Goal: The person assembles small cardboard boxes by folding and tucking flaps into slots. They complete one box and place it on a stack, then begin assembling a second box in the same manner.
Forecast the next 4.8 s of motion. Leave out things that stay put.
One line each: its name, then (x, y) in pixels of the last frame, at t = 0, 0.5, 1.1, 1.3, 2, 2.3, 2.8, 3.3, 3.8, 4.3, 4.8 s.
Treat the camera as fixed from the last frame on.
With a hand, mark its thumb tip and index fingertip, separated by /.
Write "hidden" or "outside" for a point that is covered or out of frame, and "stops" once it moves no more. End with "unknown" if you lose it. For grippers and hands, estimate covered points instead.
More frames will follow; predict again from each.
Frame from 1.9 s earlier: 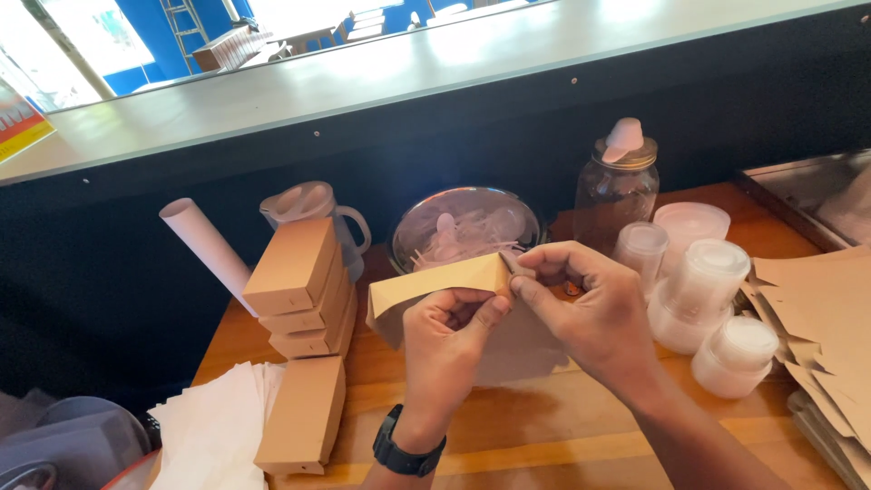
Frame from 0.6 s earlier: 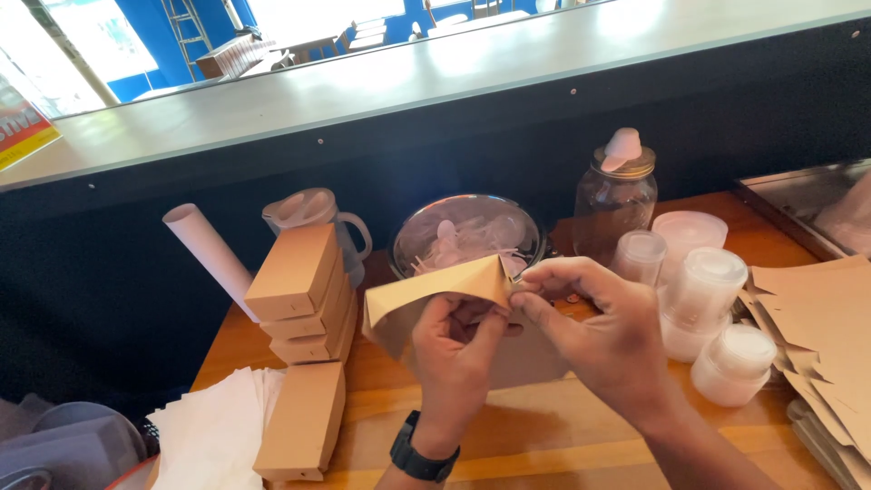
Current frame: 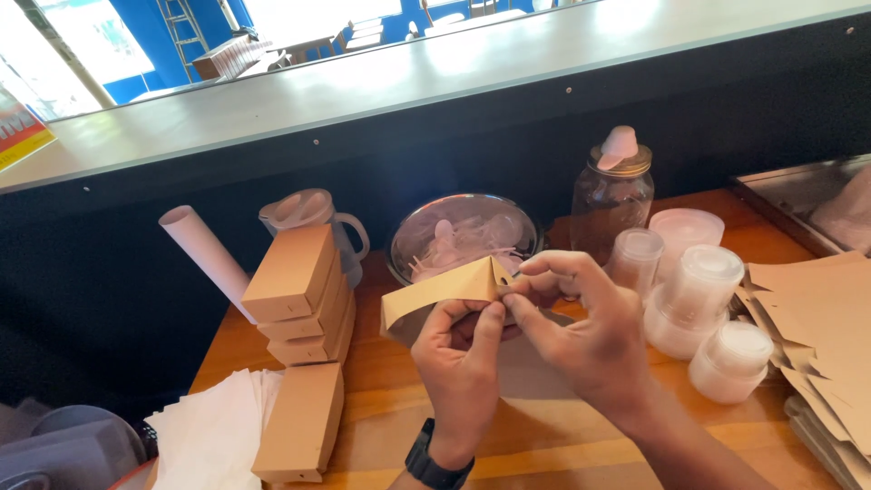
small brown cardboard box: (456, 302) (454, 303) (462, 301) (466, 300) (464, 299) (460, 299) (460, 288) (450, 292) (441, 290) (438, 272) (476, 268)
left hand: (498, 304)/(495, 307) (484, 302)/(485, 298) (454, 296)/(465, 278) (465, 296)/(465, 282) (478, 295)/(471, 284) (472, 295)/(466, 283) (479, 304)/(429, 311) (500, 307)/(491, 295) (445, 284)/(443, 274) (508, 310)/(478, 260) (513, 328)/(536, 298)
right hand: (514, 298)/(528, 268) (497, 303)/(495, 287) (497, 322)/(496, 249) (499, 322)/(493, 259) (493, 329)/(486, 280) (491, 330)/(484, 286) (504, 314)/(494, 267) (502, 310)/(505, 261) (496, 341)/(488, 303) (539, 263)/(502, 274) (550, 285)/(501, 246)

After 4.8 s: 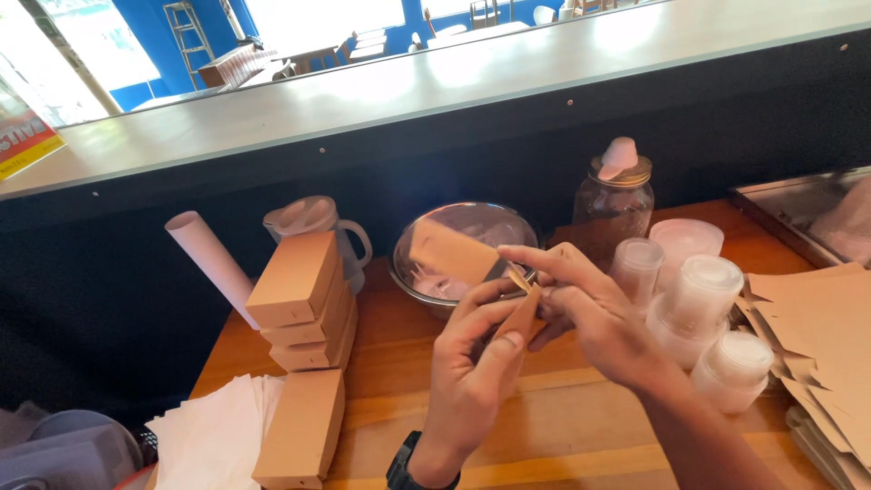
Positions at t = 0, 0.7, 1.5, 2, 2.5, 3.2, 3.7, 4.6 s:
small brown cardboard box: (479, 275) (502, 271) (424, 323) (452, 319) (451, 319) (441, 317) (441, 312) (422, 313)
left hand: (515, 333)/(538, 304) (505, 315)/(508, 301) (500, 341)/(488, 322) (491, 325)/(474, 294) (491, 319)/(470, 286) (490, 321)/(478, 294) (474, 304)/(441, 279) (479, 308)/(427, 272)
right hand: (551, 292)/(503, 254) (544, 281)/(538, 269) (504, 309)/(510, 269) (520, 297)/(533, 273) (514, 299)/(532, 272) (517, 296)/(547, 263) (540, 292)/(530, 292) (508, 315)/(523, 330)

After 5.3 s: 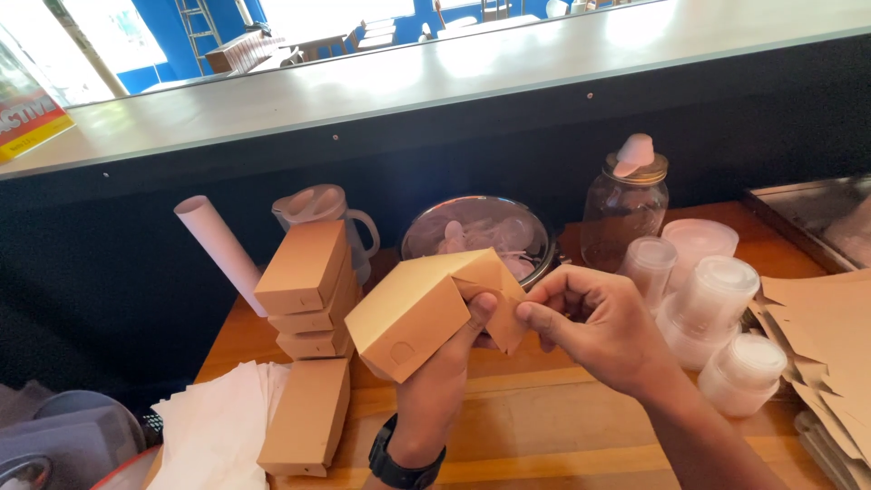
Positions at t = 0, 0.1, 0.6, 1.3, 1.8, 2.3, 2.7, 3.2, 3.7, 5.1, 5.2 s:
small brown cardboard box: (433, 306) (437, 307) (442, 298) (459, 318) (465, 325) (460, 296) (481, 308) (490, 318) (483, 303) (503, 330) (502, 330)
left hand: (489, 293)/(452, 265) (492, 296)/(459, 270) (477, 287)/(460, 266) (502, 306)/(518, 269) (491, 296)/(491, 256) (525, 370)/(530, 345) (512, 325)/(516, 311) (492, 293)/(487, 285) (521, 308)/(521, 289) (497, 294)/(494, 285) (496, 293)/(494, 288)
right hand: (519, 312)/(529, 315) (520, 309)/(534, 315) (519, 309)/(537, 276) (526, 274)/(528, 242) (541, 347)/(478, 327) (575, 317)/(552, 294) (523, 336)/(492, 273) (518, 314)/(502, 299) (529, 295)/(548, 276) (529, 290)/(554, 259) (525, 292)/(556, 262)

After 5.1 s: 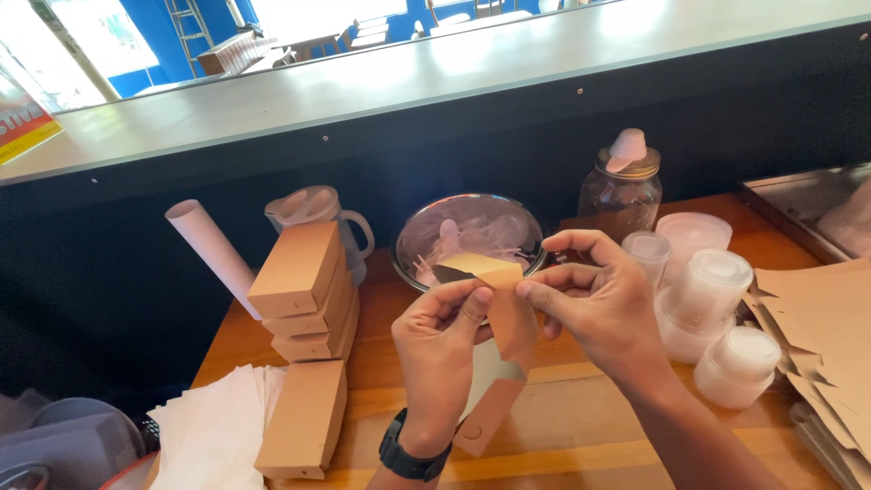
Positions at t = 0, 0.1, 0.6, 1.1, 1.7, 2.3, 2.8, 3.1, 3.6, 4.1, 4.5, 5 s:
small brown cardboard box: (495, 327) (495, 327) (493, 327) (467, 309) (458, 326) (459, 308) (462, 312) (466, 303) (484, 319) (531, 374) (534, 385) (531, 392)
left hand: (489, 291)/(487, 282) (487, 290)/(486, 285) (517, 310)/(509, 267) (454, 279)/(446, 264) (430, 274)/(435, 266) (474, 299)/(453, 279) (467, 293)/(452, 276) (481, 300)/(466, 292) (510, 362)/(516, 355) (502, 442)/(511, 438) (487, 407)/(452, 351) (483, 432)/(499, 397)
right hand: (521, 286)/(546, 254) (517, 289)/(548, 258) (520, 285)/(558, 263) (499, 326)/(486, 289) (480, 352)/(477, 313) (504, 301)/(522, 314) (505, 300)/(512, 294) (506, 302)/(514, 305) (575, 253)/(569, 286) (575, 328)/(562, 297) (576, 357)/(562, 301) (589, 436)/(575, 367)

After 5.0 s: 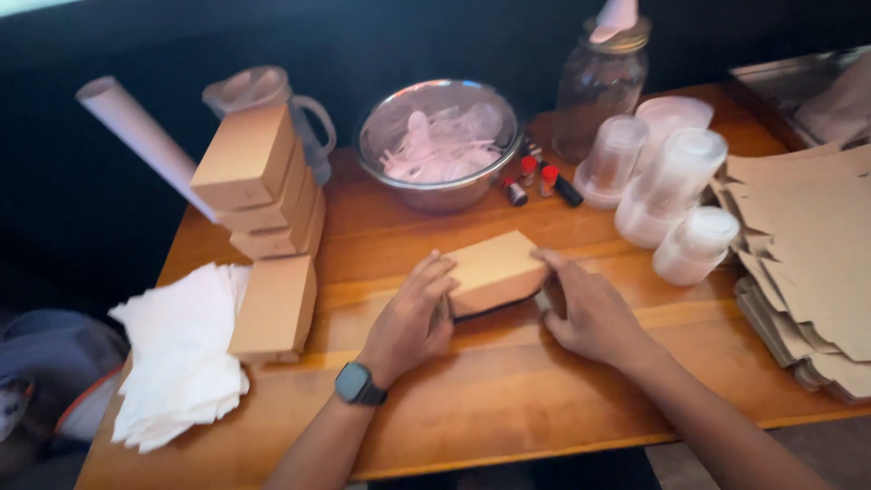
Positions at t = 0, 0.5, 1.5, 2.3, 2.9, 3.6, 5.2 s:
small brown cardboard box: (493, 274) (473, 213) (455, 242) (456, 244) (242, 290) (249, 298) (249, 298)
left hand: (446, 313)/(461, 279) (476, 265)/(440, 258) (438, 268)/(413, 219) (470, 285)/(425, 224) (260, 326)/(227, 288) (341, 305)/(303, 258) (485, 323)/(491, 286)
right hand: (547, 315)/(539, 251) (490, 215)/(522, 166) (462, 278)/(481, 206) (483, 317)/(482, 215) (492, 236)/(486, 218) (477, 250)/(479, 234) unknown

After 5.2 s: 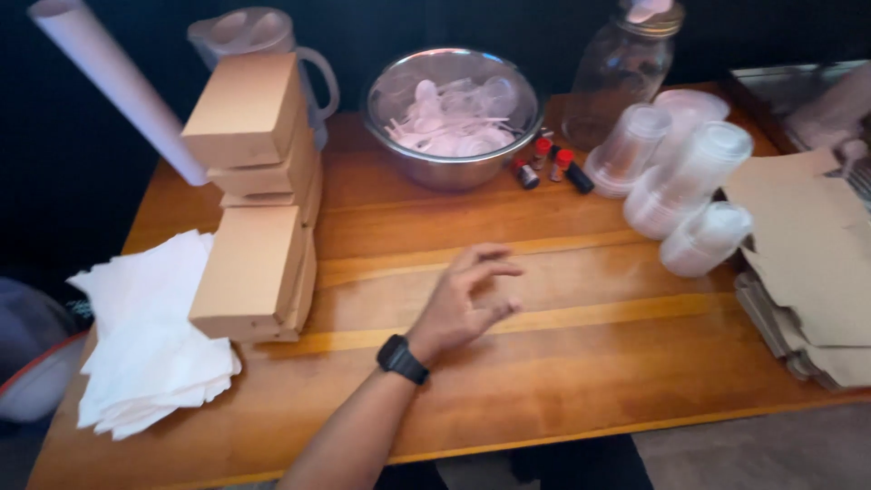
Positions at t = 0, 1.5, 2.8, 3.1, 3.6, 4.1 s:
flat brown cardboard box blank: (810, 238) (548, 304) (550, 301) (554, 306) (555, 313) (560, 313)
left hand: (513, 308)/(518, 270) (437, 237)/(440, 240) (452, 242)/(451, 241) (457, 248)/(456, 245) (474, 257)/(448, 227) (471, 252)/(473, 227)

